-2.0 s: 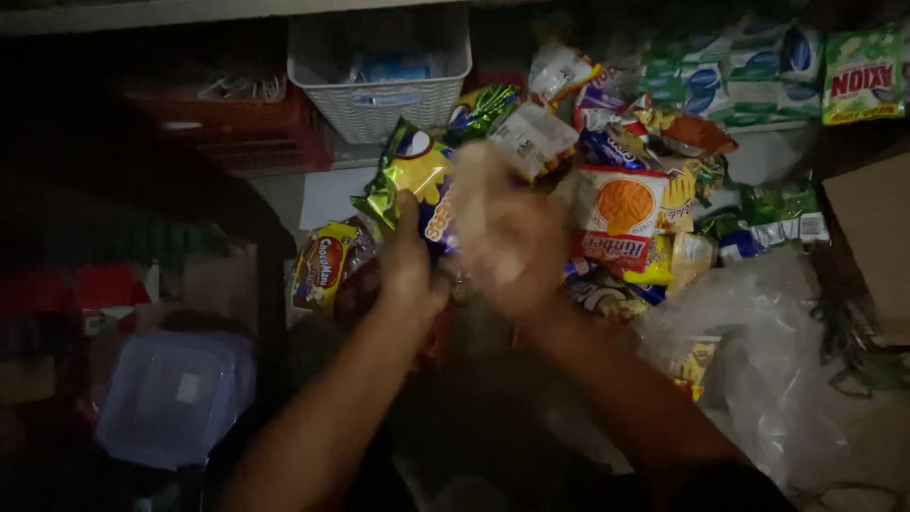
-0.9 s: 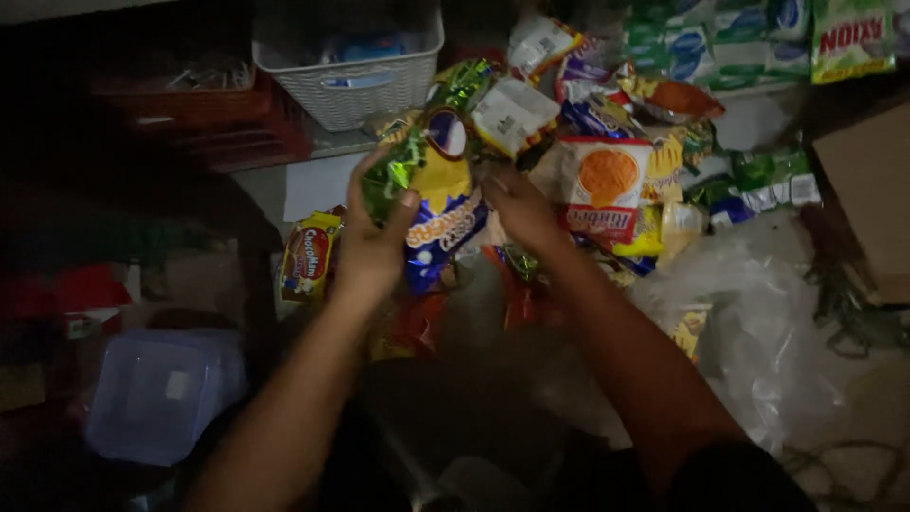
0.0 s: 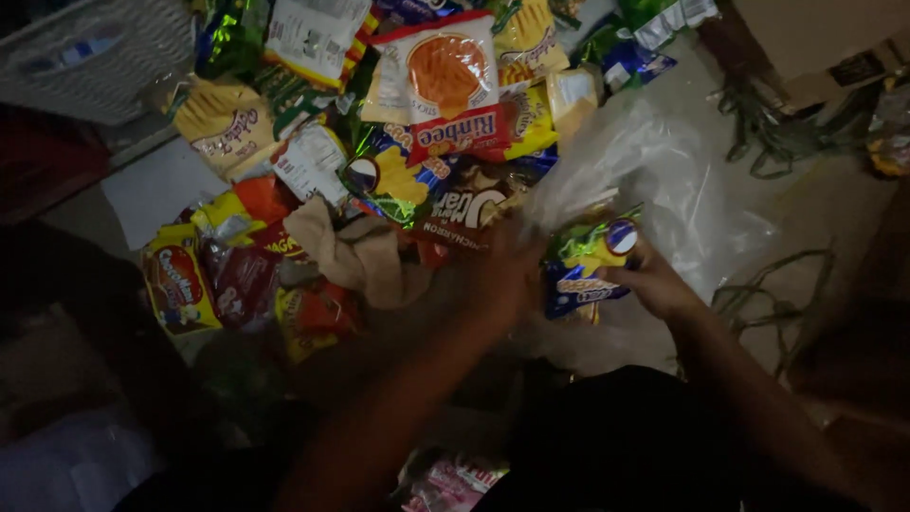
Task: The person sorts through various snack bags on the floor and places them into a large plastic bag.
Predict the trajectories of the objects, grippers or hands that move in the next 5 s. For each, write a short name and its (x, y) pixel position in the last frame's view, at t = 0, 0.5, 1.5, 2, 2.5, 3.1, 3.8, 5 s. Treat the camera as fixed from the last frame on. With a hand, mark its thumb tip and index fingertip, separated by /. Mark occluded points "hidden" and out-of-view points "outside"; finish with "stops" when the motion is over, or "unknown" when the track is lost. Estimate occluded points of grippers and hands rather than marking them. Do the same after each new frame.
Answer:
beige wiping cloth: (355, 253) (355, 253) (319, 272) (95, 241) (228, 155) (204, 104) (143, 81) (216, 127)
green, yellow and blue snack bag: (590, 260) (507, 298) hidden hidden hidden hidden hidden hidden
orange and yellow potato fries bag: (316, 316) (316, 316) (296, 326) (101, 201) (103, 273) (116, 232) (79, 199) (190, 206)
large clear plastic bag: (640, 220) (559, 251) (529, 284) stops
left hand: (539, 268)/(543, 233) (415, 280)/(440, 260) (257, 256)/(224, 213) (186, 223)/(62, 208) (186, 325)/(18, 313) (183, 284)/(17, 243) (122, 227)/(34, 167) (154, 208)/(92, 190)
right hand: (606, 272)/(605, 233) (526, 313)/(536, 269) (322, 252)/(295, 244) (181, 281)/(143, 232) (218, 127)/(204, 125) (189, 114)/(174, 80) (150, 120)/(178, 41) (184, 161)/(181, 98)

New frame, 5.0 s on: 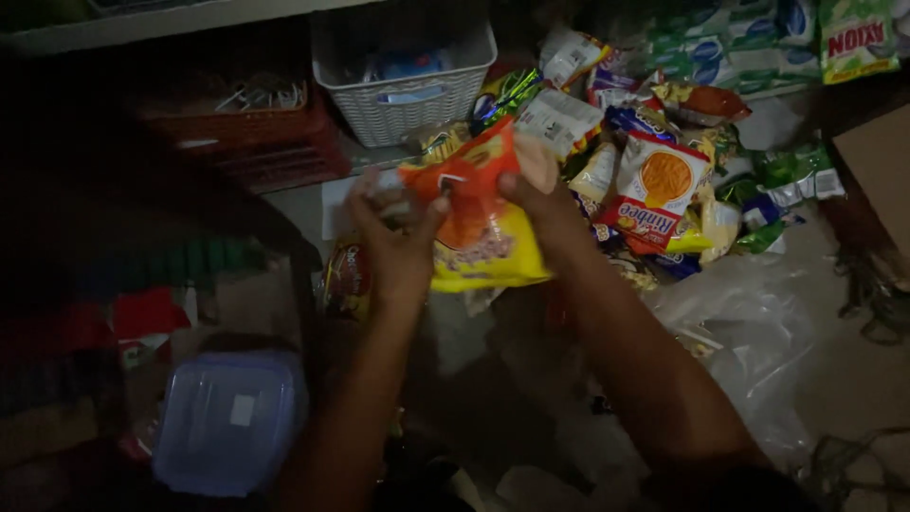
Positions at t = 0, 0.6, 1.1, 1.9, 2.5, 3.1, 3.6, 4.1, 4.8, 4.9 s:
beige wiping cloth: (533, 164) (470, 253) (533, 136) (495, 243) (532, 223) (532, 223) (532, 223) (501, 226) (608, 150) (609, 155)
orange and yellow potato fries bag: (476, 210) (431, 210) (468, 238) (440, 208) (577, 322) (638, 386) (538, 415) (547, 427) stops
large clear plastic bag: (725, 348) (725, 348) (725, 348) (725, 348) (730, 383) (680, 385) (560, 391) (559, 417) stops
left hand: (447, 204)/(403, 181) (414, 195)/(439, 179) (473, 259)/(442, 169) (403, 203)/(447, 183) (522, 271)/(556, 291) (608, 380)/(611, 353) (542, 395)/(566, 355) (448, 231)/(444, 236) (491, 252)/(461, 223) (482, 265)/(470, 246)
right hand: (511, 179)/(505, 139) (428, 281)/(463, 217) (519, 140)/(519, 125) (465, 265)/(536, 218) (642, 338)/(641, 319) (666, 449)/(657, 430) (592, 439)/(576, 421) (502, 236)/(509, 198) (585, 155)/(579, 136) (605, 157)/(595, 145)

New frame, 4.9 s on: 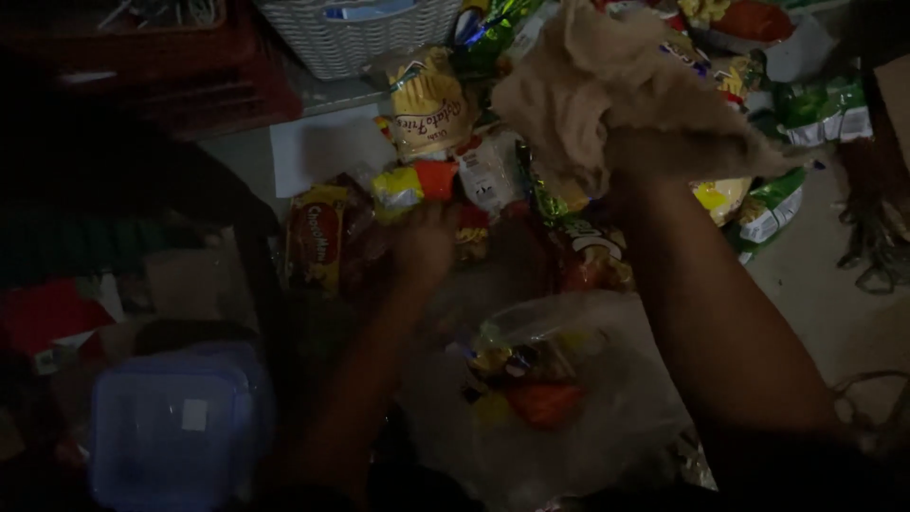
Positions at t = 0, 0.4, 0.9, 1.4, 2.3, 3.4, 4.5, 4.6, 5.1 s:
beige wiping cloth: (604, 92) (686, 137) (619, 104) (627, 132) (556, 306) (554, 180) (519, 196) (566, 124) (527, 144)
red Nagaraya nut bag: (466, 236) (458, 264) (659, 383) (720, 346) (582, 320) (571, 183) (499, 206) (489, 219) (468, 209)
left hand: (451, 222)/(436, 201) (457, 213)/(455, 201) (487, 197)/(484, 177) (552, 268)/(556, 248) (515, 191)/(545, 170) (537, 226)/(519, 201) (496, 216)/(491, 175) (494, 218)/(480, 170) (435, 179)/(437, 146)
right hand: (593, 94)/(581, 78) (655, 134)/(626, 158) (565, 149)/(581, 102) (622, 131)/(628, 92) (475, 267)/(492, 229) (554, 117)/(530, 107) (467, 199)/(481, 152) (510, 128)/(531, 85) (469, 150)/(481, 101)

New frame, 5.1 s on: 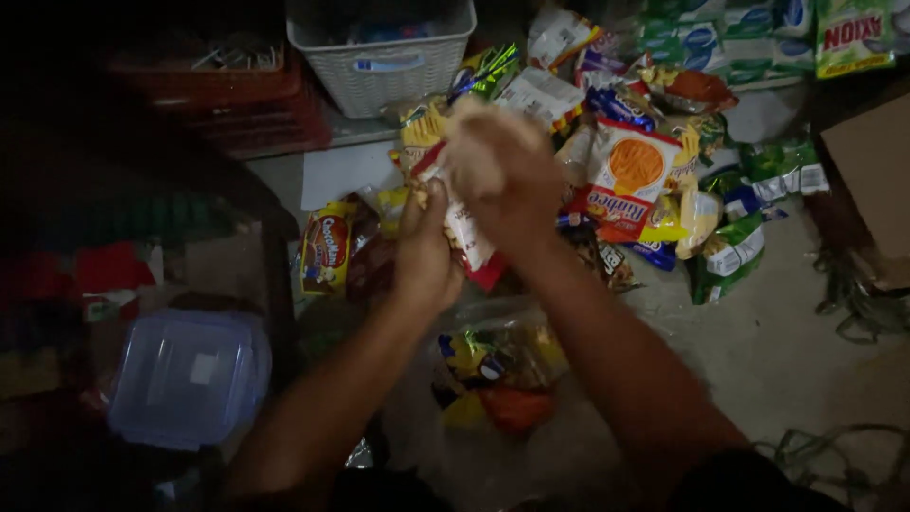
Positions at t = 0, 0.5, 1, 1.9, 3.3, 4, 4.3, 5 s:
beige wiping cloth: (483, 145) (461, 243) (530, 213) (566, 192) (524, 253) (569, 162) (515, 227) (577, 215)
red Nagaraya nut bag: (462, 220) (469, 164) (438, 194) (499, 391) stops
orange and yellow potato fries bag: (391, 206) (391, 206) (391, 206) (391, 206) (426, 221) (512, 221) (542, 153) (549, 238)
left hand: (436, 194)/(442, 171) (416, 183)/(448, 165) (412, 183)/(451, 175) (547, 282)/(506, 222) (412, 247)/(401, 206) (502, 259)/(480, 205) (523, 231)/(507, 223) (523, 274)/(514, 214)
right hand: (459, 166)/(467, 128) (464, 230)/(479, 186) (527, 214)/(547, 172) (578, 195)/(614, 155) (529, 251)/(528, 231) (566, 159)/(587, 149) (521, 228)/(519, 200) (555, 202)/(535, 184)

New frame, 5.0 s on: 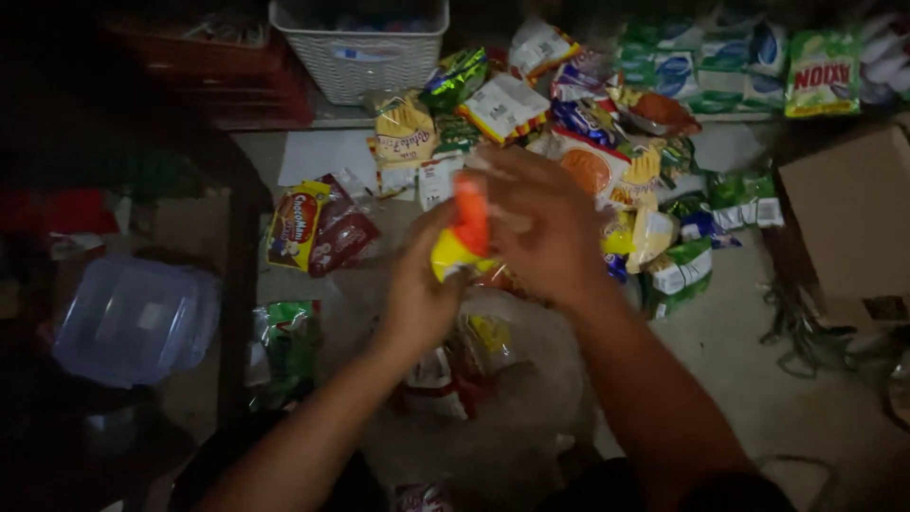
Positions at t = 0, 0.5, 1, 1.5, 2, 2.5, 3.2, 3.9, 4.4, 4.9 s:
beige wiping cloth: (509, 213) (584, 180) (545, 172) (430, 251) (483, 191) (536, 193) (540, 174) (485, 215) (442, 270) (536, 228)
orange and yellow potato fries bag: (465, 228) (449, 204) (461, 208) (416, 177) (413, 163) (470, 200) (460, 212) (398, 209) (393, 193) (500, 360)
left hand: (463, 268)/(457, 206) (448, 243)/(418, 184) (456, 240)/(422, 184) (388, 189)/(428, 185) (412, 193)/(376, 166) (438, 211)/(394, 163) (466, 248)/(452, 183) (364, 201)/(410, 179) (369, 206)/(397, 193) (499, 337)/(510, 314)
right hand: (490, 198)/(471, 178) (601, 156)/(590, 153) (543, 166)/(548, 161) (404, 279)/(409, 265) (482, 191)/(499, 159) (519, 197)/(502, 168) (523, 163)/(537, 159) (444, 232)/(449, 225) (410, 290)/(424, 283) (533, 223)/(525, 224)

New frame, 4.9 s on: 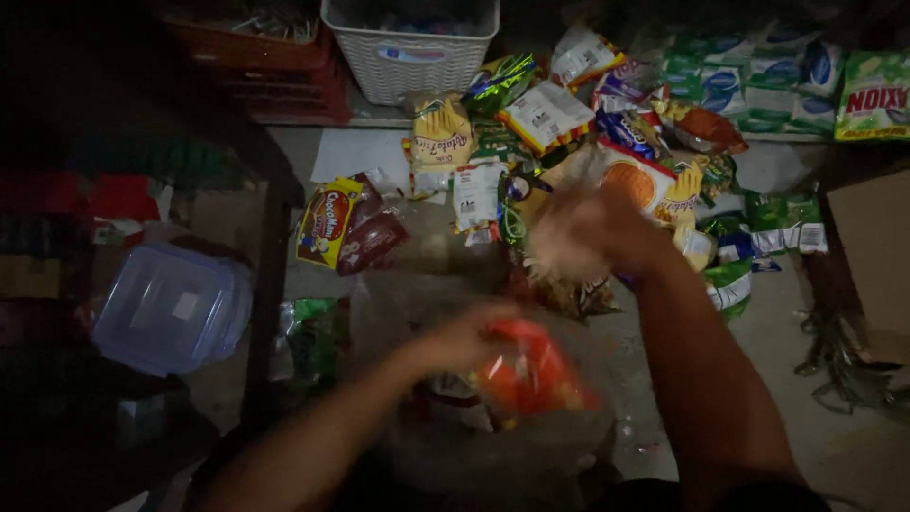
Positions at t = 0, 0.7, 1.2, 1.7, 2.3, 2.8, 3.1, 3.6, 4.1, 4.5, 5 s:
beige wiping cloth: (566, 235) (487, 362) (558, 260) (504, 197) (510, 194) (496, 190) (481, 218) (503, 189) (526, 221) (550, 188) (464, 211)
orange and yellow potato fries bag: (529, 370) (495, 384) (518, 374) stops
red and yellow striped snack bag with white back: (478, 199) (478, 199) (490, 179) (529, 166) (533, 186) (503, 204) (462, 174) (487, 239) (496, 174) (504, 203) (485, 172)
left hand: (522, 343)/(533, 321) (477, 204)/(468, 205) (477, 221)/(478, 173) (475, 222)/(484, 198) (508, 251)/(486, 194) (464, 205)/(495, 200) (411, 193)/(468, 187) (474, 232)/(479, 204) (450, 217)/(439, 155) (460, 206)/(397, 151) (488, 228)/(489, 196)
right hand: (564, 229)/(555, 230) (491, 385)/(472, 364) (556, 266)/(551, 255) (481, 218)/(483, 194) (503, 209)/(500, 181) (490, 217)/(480, 179) (448, 244)/(442, 218) (492, 213)/(494, 185) (530, 191)/(522, 190) (512, 203)/(506, 181) (453, 238)/(470, 198)

